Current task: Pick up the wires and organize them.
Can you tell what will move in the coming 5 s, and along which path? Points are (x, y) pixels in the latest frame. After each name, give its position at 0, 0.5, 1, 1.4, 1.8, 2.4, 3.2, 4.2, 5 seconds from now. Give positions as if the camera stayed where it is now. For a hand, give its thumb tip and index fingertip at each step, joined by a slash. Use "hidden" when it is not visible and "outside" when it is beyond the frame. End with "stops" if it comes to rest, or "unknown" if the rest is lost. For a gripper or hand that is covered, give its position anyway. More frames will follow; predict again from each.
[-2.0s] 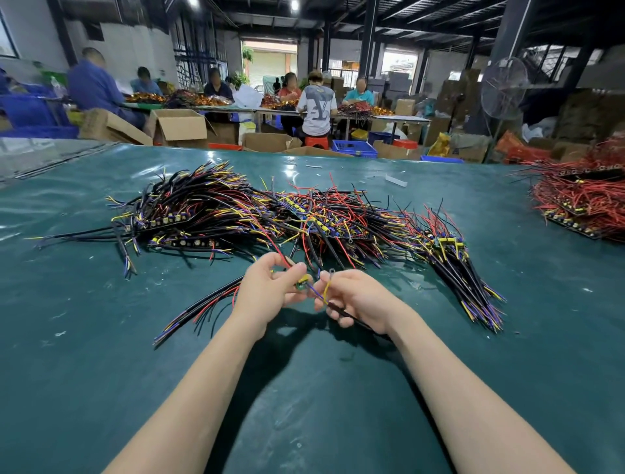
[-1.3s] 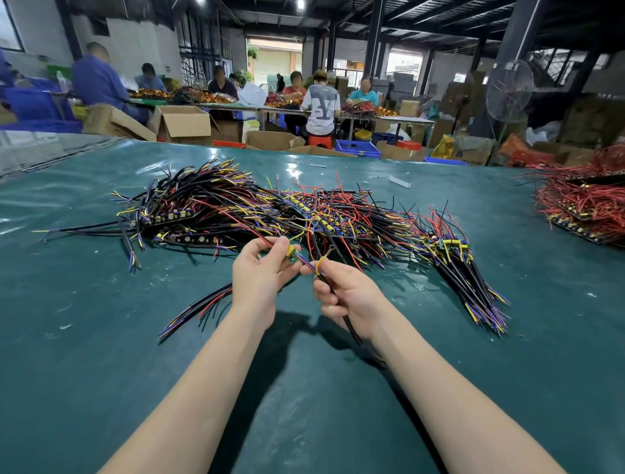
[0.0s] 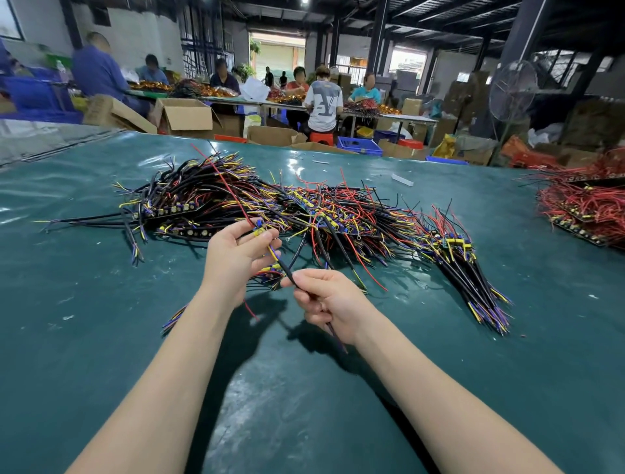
wire harness with small circuit board: (276, 259) (240, 252) (236, 258) (233, 261) (240, 263) (296, 305) (307, 307) (315, 318) (326, 286)
left hand: (270, 232)/(265, 222) (227, 227)/(224, 229) (225, 236)/(223, 239) (223, 242)/(222, 245) (236, 231)/(240, 236) (320, 289)/(319, 296) (322, 300)/(330, 304) (330, 315)/(338, 319) (317, 259)/(320, 262)
right hand: (290, 276)/(282, 286) (287, 297)/(278, 305) (280, 315)/(280, 317) (279, 315)/(292, 327) (289, 314)/(300, 331) (319, 265)/(316, 267) (352, 258)/(355, 256) (396, 248)/(398, 252) (321, 272)/(307, 252)

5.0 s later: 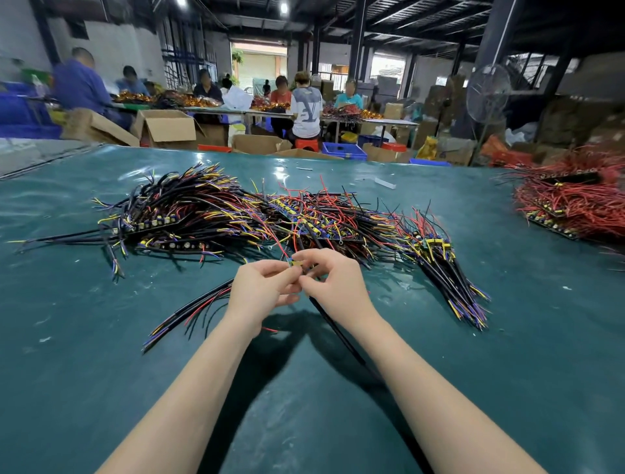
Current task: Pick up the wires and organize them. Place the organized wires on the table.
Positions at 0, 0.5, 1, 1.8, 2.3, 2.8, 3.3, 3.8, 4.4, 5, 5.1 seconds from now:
wire harness with small circuit board: (310, 291) (387, 252) (441, 266) hidden hidden hidden hidden hidden hidden hidden hidden
wire harness with small circuit board: (197, 303) (197, 303) (197, 303) (203, 303) (296, 282) (304, 274) (310, 267) (314, 269) (339, 240) (310, 304) (307, 302)
wire harness with small circuit board: (200, 307) (200, 307) (200, 307) (203, 309) (293, 285) (299, 278) (303, 274) (286, 287) (249, 278) (204, 306) (204, 306)
left hand: (300, 265)/(303, 268) (317, 268)/(327, 269) (311, 268)/(326, 272) (256, 285)/(256, 254) (305, 282)/(313, 274) (307, 278)/(316, 270) (311, 270)/(314, 263) (311, 272)/(319, 269) (272, 270)/(268, 268) (315, 278)/(314, 279) (308, 278)/(308, 280)
right hand: (304, 278)/(289, 259) (376, 221)/(372, 209) (442, 248)/(432, 234) (347, 276)/(333, 267) (307, 262)/(305, 272) (312, 272)/(309, 267) (315, 268)/(311, 264) (325, 273)/(312, 266) (368, 245)/(374, 248) (319, 271)/(318, 269) (318, 272)/(316, 269)

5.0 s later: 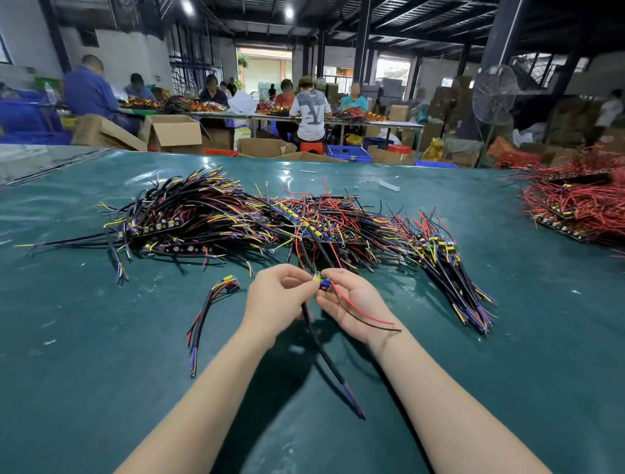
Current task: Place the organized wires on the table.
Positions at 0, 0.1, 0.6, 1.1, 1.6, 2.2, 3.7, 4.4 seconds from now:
wire harness with small circuit board: (309, 308) (306, 307) (305, 310) (314, 309) (313, 314) (316, 314) (310, 341) (308, 342)
left hand: (316, 282)/(315, 283) (310, 282)/(310, 284) (312, 286)/(311, 285) (318, 291)/(308, 289) (318, 280)/(316, 289) (320, 286)/(323, 288) (318, 311)/(341, 303) (316, 314)/(337, 309)
right hand: (320, 274)/(319, 272) (319, 276)/(317, 272) (308, 276)/(307, 274) (314, 272)/(315, 279) (312, 281)/(311, 277) (316, 270)/(316, 276) (362, 258)/(365, 253) (374, 248)/(372, 249)

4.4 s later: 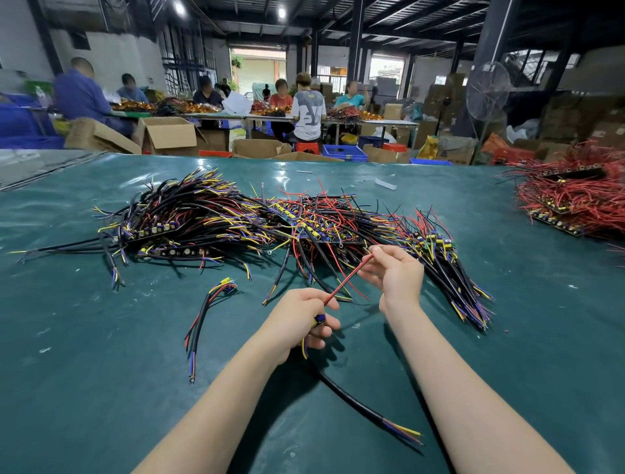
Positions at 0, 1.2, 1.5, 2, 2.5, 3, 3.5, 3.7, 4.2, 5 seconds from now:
wire harness with small circuit board: (307, 344) (290, 297) (293, 294) (293, 279) (287, 284) (289, 281) (279, 277) (274, 277) (249, 278) (245, 280)
left hand: (315, 315)/(335, 310) (275, 292)/(300, 278) (282, 292)/(288, 287) (272, 263)/(276, 257) (277, 273)/(265, 255) (284, 267)/(277, 257) (268, 260)/(268, 255) (265, 261)/(263, 254) (240, 264)/(228, 260) (243, 265)/(236, 258)
right hand: (371, 248)/(369, 249) (296, 300)/(300, 305) (297, 296)/(304, 302) (295, 281)/(301, 289) (290, 288)/(282, 298) (291, 290)/(287, 299) (289, 287)/(285, 296) (283, 289)/(281, 302) (273, 300)/(270, 313) (271, 345)/(285, 365)

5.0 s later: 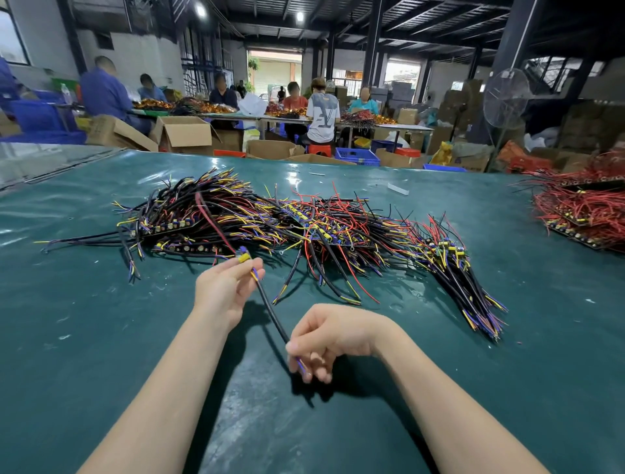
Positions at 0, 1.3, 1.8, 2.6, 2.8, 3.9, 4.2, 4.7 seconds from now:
wire harness with small circuit board: (257, 280) (307, 311) (316, 313) (322, 322) (322, 323) (291, 281) (287, 280) (253, 275)
left hand: (255, 264)/(249, 258) (316, 309)/(324, 310) (324, 314)/(328, 310) (325, 328)/(332, 325) (324, 329)/(331, 325) (291, 262)/(288, 260) (283, 259)/(279, 260) (243, 253)/(244, 257)
right hand: (280, 344)/(293, 365) (329, 278)/(328, 271) (346, 276)/(349, 266) (380, 266)/(388, 261) (389, 261)/(394, 260) (296, 282)/(297, 302) (288, 287)/(292, 311) (278, 294)/(295, 323)

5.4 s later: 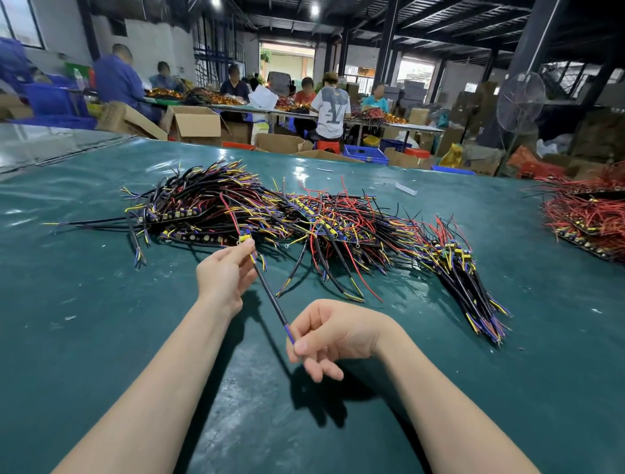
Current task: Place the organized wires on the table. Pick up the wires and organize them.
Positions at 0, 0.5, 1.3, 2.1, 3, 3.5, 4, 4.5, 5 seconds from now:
wire harness with small circuit board: (258, 270) (329, 296) (465, 273) (473, 278) stops
wire harness with small circuit board: (218, 298) (218, 298) (218, 298) (218, 298) (295, 275) (320, 286) (332, 273) (326, 290) (311, 313)
left hand: (252, 238)/(248, 243) (318, 271)/(324, 274) (350, 295)/(357, 285) (343, 299)/(354, 299) (314, 277)/(315, 270) (308, 272)/(315, 264) (322, 283)/(319, 285) (303, 286)/(323, 288) (327, 286)/(327, 282)
right hand: (290, 350)/(292, 362) (311, 260)/(326, 263) (462, 240)/(461, 238) (423, 256)/(422, 238) (321, 275)/(319, 255) (321, 281)/(310, 266) (323, 284)/(321, 272) (344, 260)/(345, 262) (325, 269)/(326, 265)

